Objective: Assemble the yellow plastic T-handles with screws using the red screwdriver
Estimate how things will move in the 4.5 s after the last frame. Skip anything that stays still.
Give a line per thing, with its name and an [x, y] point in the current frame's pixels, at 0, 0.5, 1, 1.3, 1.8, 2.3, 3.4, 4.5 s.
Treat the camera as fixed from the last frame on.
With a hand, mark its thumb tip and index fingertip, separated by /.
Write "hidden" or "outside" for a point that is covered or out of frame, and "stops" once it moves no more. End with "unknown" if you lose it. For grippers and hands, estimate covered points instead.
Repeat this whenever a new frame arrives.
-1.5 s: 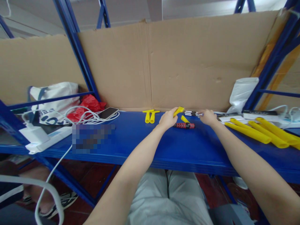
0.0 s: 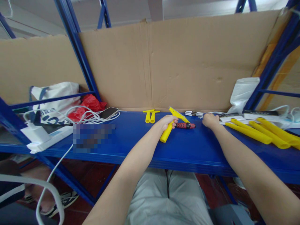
red and black screwdriver: [184, 126] [184, 126] [184, 126] [184, 126] [184, 126] [184, 126] [181, 126] [195, 106]
small metal screw: hidden hidden hidden [193, 116] [184, 115] [183, 115] hidden hidden
left hand: [178, 119]/[177, 118] [178, 119]/[177, 118] [179, 120]/[178, 118] [179, 120]/[178, 118] [181, 121]/[181, 119] [181, 121]/[182, 119] [173, 116]/[172, 115] [170, 117]/[170, 116]
right hand: [205, 119]/[204, 118] [203, 120]/[202, 119] [203, 121]/[200, 121] [194, 117]/[192, 118] [184, 117]/[185, 115] [184, 117]/[185, 115] [187, 129]/[192, 129] [206, 95]/[208, 100]

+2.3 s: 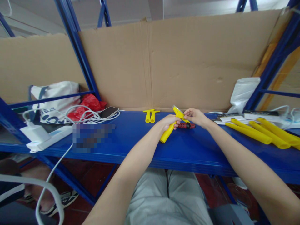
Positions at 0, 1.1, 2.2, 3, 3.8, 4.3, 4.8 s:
yellow plastic T-handle: [171, 127] [167, 124] [166, 125] stops
red and black screwdriver: [184, 126] [181, 125] [195, 106] [194, 106] stops
left hand: [182, 121]/[182, 119] [173, 116]/[172, 115] [170, 117]/[170, 116] stops
right hand: [184, 117]/[185, 115] [187, 129]/[192, 128] [206, 95]/[209, 100] [205, 96]/[207, 100] [205, 95]/[207, 100] [203, 98]/[204, 99] [201, 100]/[202, 99]

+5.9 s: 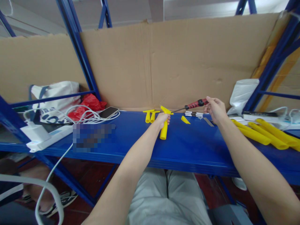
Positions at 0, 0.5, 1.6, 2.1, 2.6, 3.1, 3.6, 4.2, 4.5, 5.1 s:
right hand: [206, 95]/[209, 101] [207, 95]/[209, 99] [205, 95]/[205, 98] [204, 102]/[204, 98] [202, 100]/[204, 99] [204, 96]/[204, 99] [204, 96]/[207, 101] [208, 94]/[209, 101] stops

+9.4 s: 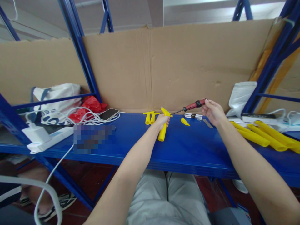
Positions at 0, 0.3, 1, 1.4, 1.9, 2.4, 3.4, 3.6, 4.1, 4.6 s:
yellow plastic T-handle: [164, 126] [164, 126] [164, 126] [165, 126] [165, 126] [165, 127] [166, 126] [166, 126] [171, 128] [168, 127]
red and black screwdriver: [192, 106] [192, 107] [192, 107] [193, 107] [197, 113] [188, 117] [181, 125] stops
left hand: [170, 119]/[169, 117] [170, 119]/[169, 117] [171, 119]/[170, 117] [171, 119]/[170, 118] [171, 120]/[171, 118] [172, 120]/[171, 119] [172, 119]/[173, 118] [172, 119]/[173, 118] [177, 124]/[178, 117] [175, 126]/[181, 119]
right hand: [203, 98]/[205, 102] [204, 97]/[207, 104] [204, 98]/[208, 105] [205, 97]/[209, 104] [204, 101]/[211, 106] [196, 111]/[198, 113] [199, 120]/[198, 122] [203, 121]/[201, 118] [200, 122]/[198, 120] [201, 124]/[199, 125]

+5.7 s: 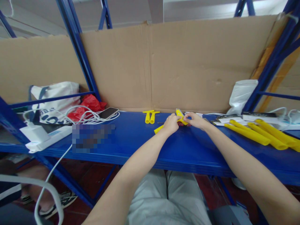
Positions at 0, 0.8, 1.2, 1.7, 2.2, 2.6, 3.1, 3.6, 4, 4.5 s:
left hand: [176, 122]/[183, 119] [176, 121]/[181, 117] [174, 121]/[179, 116] [174, 121]/[183, 114] [173, 117]/[175, 107] [172, 121]/[173, 111] stops
right hand: [184, 119]/[184, 121] [185, 117]/[184, 116] [184, 118]/[184, 121] [185, 113]/[184, 117] [204, 119]/[202, 116] [202, 119]/[200, 117] [200, 119]/[200, 117] [201, 120]/[200, 120] [199, 120]/[199, 121] [197, 122]/[196, 123]

